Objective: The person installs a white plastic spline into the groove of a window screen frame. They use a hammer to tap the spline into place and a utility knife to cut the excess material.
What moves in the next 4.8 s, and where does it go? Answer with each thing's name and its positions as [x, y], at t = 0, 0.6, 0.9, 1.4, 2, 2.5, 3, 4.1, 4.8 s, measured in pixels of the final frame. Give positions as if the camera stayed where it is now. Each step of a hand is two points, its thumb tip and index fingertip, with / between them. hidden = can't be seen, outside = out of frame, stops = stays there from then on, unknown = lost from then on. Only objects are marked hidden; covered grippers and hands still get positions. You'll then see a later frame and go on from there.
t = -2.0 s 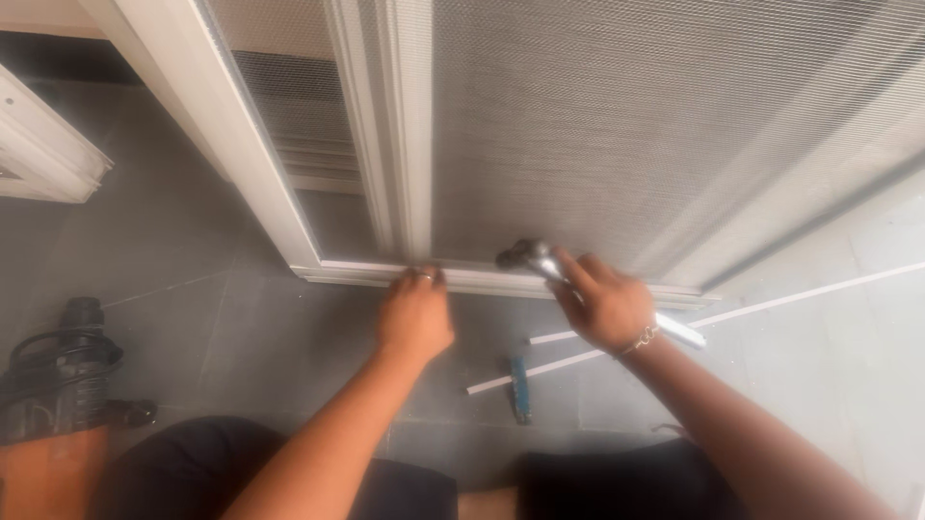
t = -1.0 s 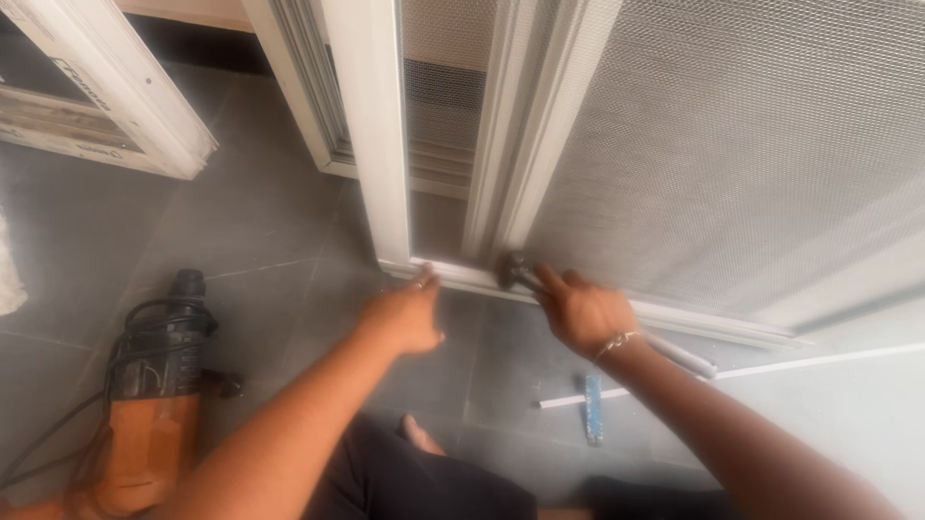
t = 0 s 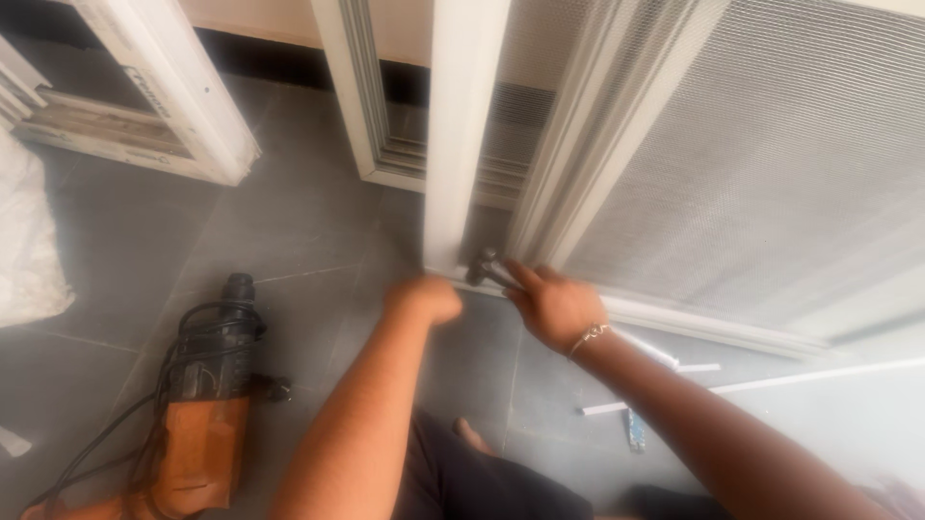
metal-handled hammer: [569, 311] outside outside outside outside outside [850, 404] [755, 455] [755, 455]
white window frame with mesh screen: [665, 166] [665, 166] [665, 166] [665, 166] [665, 166] [665, 166] [665, 166] [719, 152] [796, 121]
left hand: [445, 310]/[443, 308] [629, 352]/[636, 326] [751, 368]/[762, 341] [741, 374]/[759, 341] [713, 391]/[731, 336] [673, 360]/[674, 323] [653, 362]/[655, 323] [510, 305]/[488, 282] [596, 276]/[572, 259]
right hand: [512, 295]/[513, 266] [882, 368]/[894, 382] [881, 386]/[891, 383] [860, 384]/[868, 387] [836, 376]/[840, 372] [801, 361]/[805, 354] [735, 371]/[741, 366] [886, 38]/outside outside

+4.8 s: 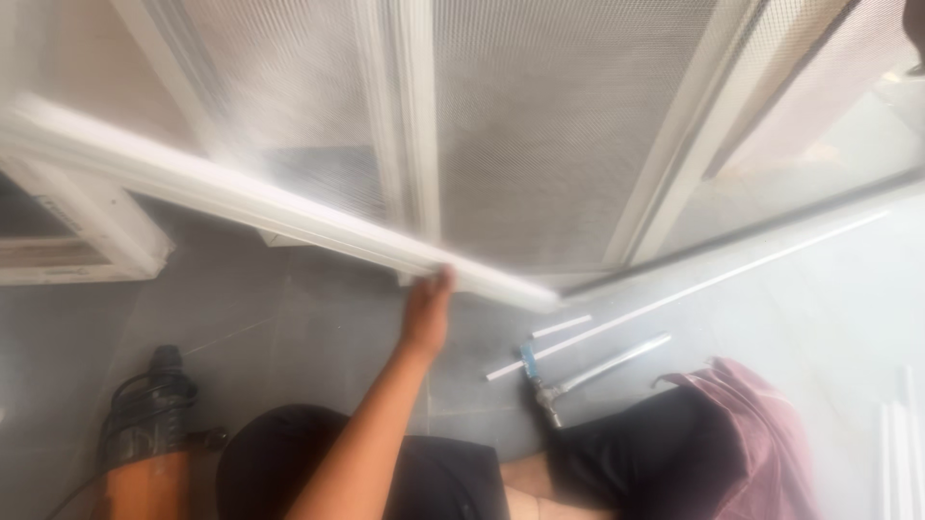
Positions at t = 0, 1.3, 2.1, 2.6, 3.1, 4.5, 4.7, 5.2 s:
white window frame with mesh screen: [506, 130] [527, 172] stops
long white plastic spline: [694, 289] [689, 281] [640, 286] [621, 281] [612, 273] [621, 286] [625, 287] [634, 288]
blue utility knife blade: [530, 364] [530, 364] [530, 364] [530, 364] [530, 364] [530, 364] [534, 371] [582, 317]
left hand: [442, 267]/[438, 264] [487, 378]/[472, 359] [433, 310]/[430, 305] [429, 307]/[427, 315] [401, 298]/[372, 306] [534, 306]/[536, 297] stops
right hand: [653, 495]/[700, 473] [589, 314]/[594, 310] [631, 293]/[619, 293] [609, 292]/[601, 293] [607, 289]/[599, 292] [577, 309]/[577, 321] [528, 380]/[547, 377] [564, 334]/[564, 338]

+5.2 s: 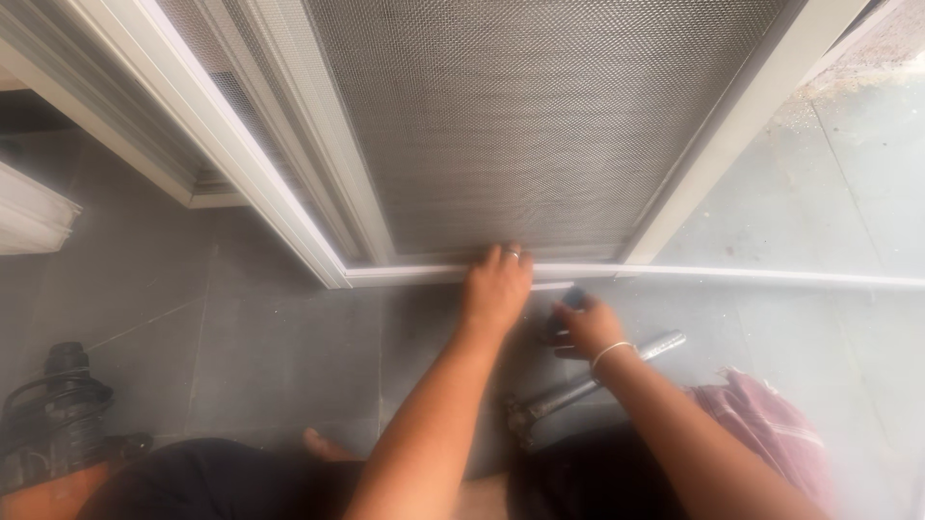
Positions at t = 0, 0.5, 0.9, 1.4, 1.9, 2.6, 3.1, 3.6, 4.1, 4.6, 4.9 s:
long white plastic spline: [643, 270] [637, 270] [636, 280] [668, 284] [667, 288] [619, 321] [520, 312] [523, 325] [528, 338] [538, 336] [544, 341]
blue utility knife blade: [572, 303] [589, 287] [571, 285] [607, 290] [594, 288] [365, 280] [301, 264] [323, 267] [317, 284] [352, 279] [346, 290]
left hand: [516, 277]/[520, 260] [515, 278]/[520, 266] [529, 281]/[533, 267] [411, 301]/[407, 287] [426, 283]/[423, 273] [393, 249]/[407, 245] [410, 243]/[417, 229] [412, 246]/[425, 234] [425, 248]/[440, 259] [440, 255]/[447, 261] [443, 259]/[452, 262]
right hand: [555, 309]/[556, 310] [577, 297]/[576, 295] [568, 288]/[579, 267] [607, 285]/[617, 277] [607, 281]/[612, 284] [442, 261]/[450, 258] [405, 240]/[412, 253] [430, 265]/[443, 248] [430, 271]/[431, 276] [454, 279]/[440, 278] [447, 289]/[439, 286]

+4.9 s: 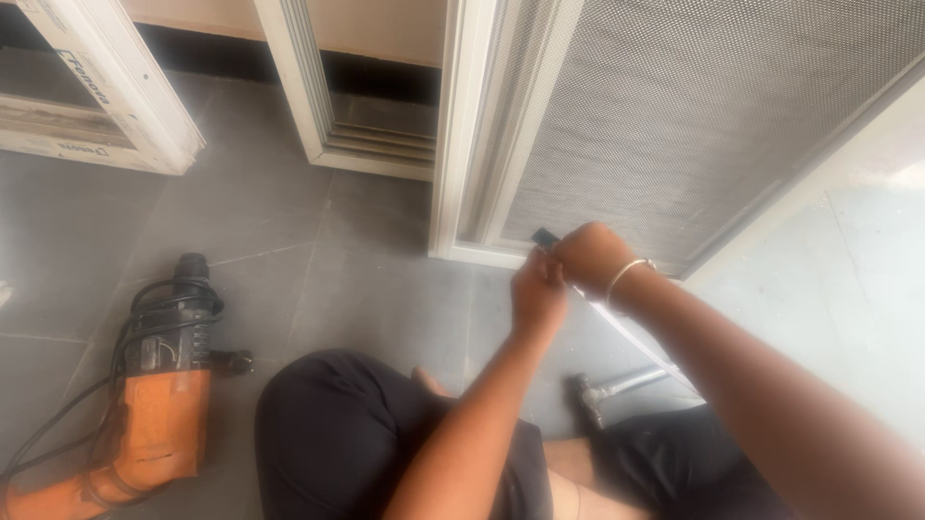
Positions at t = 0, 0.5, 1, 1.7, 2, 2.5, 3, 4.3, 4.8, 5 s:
right hand: [561, 275]/[548, 272] [579, 261]/[557, 254] [561, 250]/[550, 253] [550, 251]/[561, 261] [558, 269]/[565, 261] [566, 270]/[557, 268] [567, 267]/[557, 265] [566, 274]/[556, 272] [562, 277]/[568, 278] [567, 284]/[557, 274]

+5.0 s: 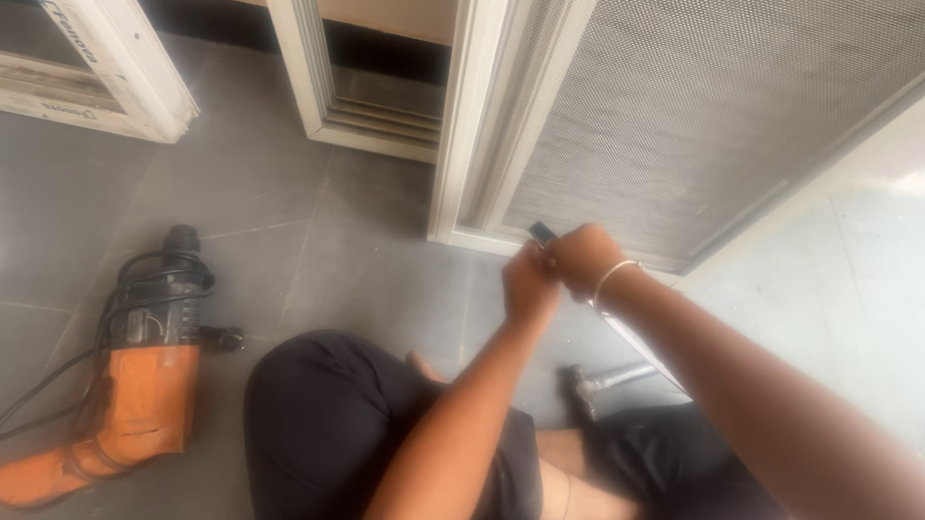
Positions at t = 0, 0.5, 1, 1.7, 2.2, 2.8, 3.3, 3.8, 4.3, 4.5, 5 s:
long white plastic spline: [633, 342] [635, 332] [623, 320] [619, 320] [627, 322] [637, 325] [621, 327] [622, 329] [608, 333] [633, 351] [609, 334]
blue utility knife blade: [545, 234] [546, 233] [547, 235] [544, 236] [547, 231] [549, 234] [551, 238] [548, 243] [546, 252] stops
left hand: [553, 256]/[549, 263] [554, 256]/[559, 257] [554, 256]/[555, 263] [556, 263]/[559, 258] [561, 258]/[573, 251] [564, 259]/[563, 251] [565, 263]/[560, 263] [567, 269]/[559, 270] [560, 268]/[550, 275] stops
right hand: [566, 275]/[556, 264] [563, 265]/[557, 261] [553, 265]/[554, 270] [552, 272]/[552, 264] [560, 255]/[555, 261] [561, 268]/[558, 262] [550, 269]/[555, 268] [550, 274]/[567, 276] [545, 266]/[560, 289] [546, 279]/[559, 291] [549, 275]/[556, 290]

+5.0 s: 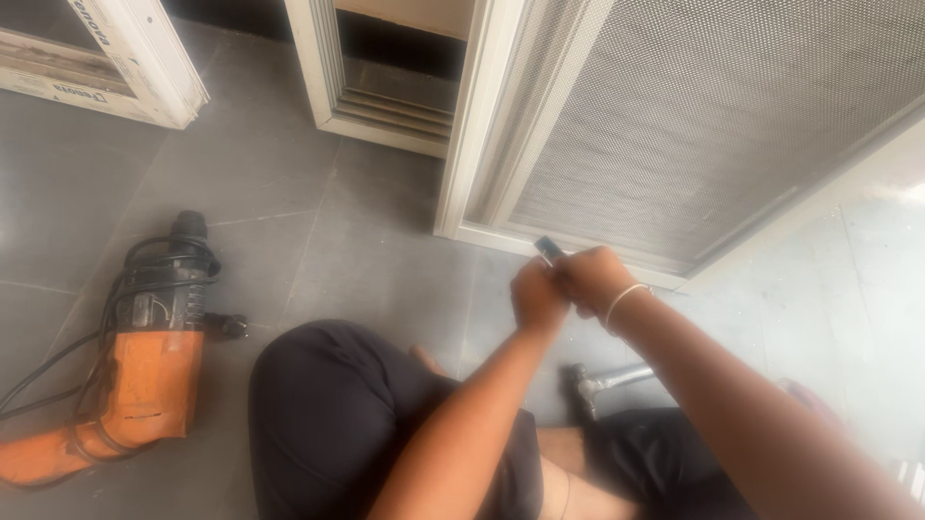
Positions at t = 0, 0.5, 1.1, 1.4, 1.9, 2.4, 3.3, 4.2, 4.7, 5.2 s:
long white plastic spline: [613, 334] [607, 334] [629, 340] [640, 333] [693, 368] [690, 371] [645, 377] [538, 383] [526, 381] [519, 380]
blue utility knife blade: [551, 253] [551, 255] [548, 269] [628, 245] [610, 270] [622, 264] [523, 273] [391, 298] [407, 301] [406, 260]
left hand: [563, 269]/[557, 276] [560, 274]/[558, 281] [554, 276]/[549, 282] [559, 258]/[558, 252] [527, 238]/[548, 240] [498, 244]/[540, 241] [562, 271]/[558, 283] [445, 283]/[443, 290] [443, 285]/[443, 305] [440, 285]/[436, 311]
right hand: [555, 273]/[562, 288] [552, 272]/[562, 294] [550, 279]/[551, 296] [615, 271]/[602, 278] [617, 290]/[608, 292] [615, 283]/[603, 285] [542, 247]/[533, 240] [417, 258]/[401, 257] [413, 262]/[404, 259] [405, 235]/[384, 239]

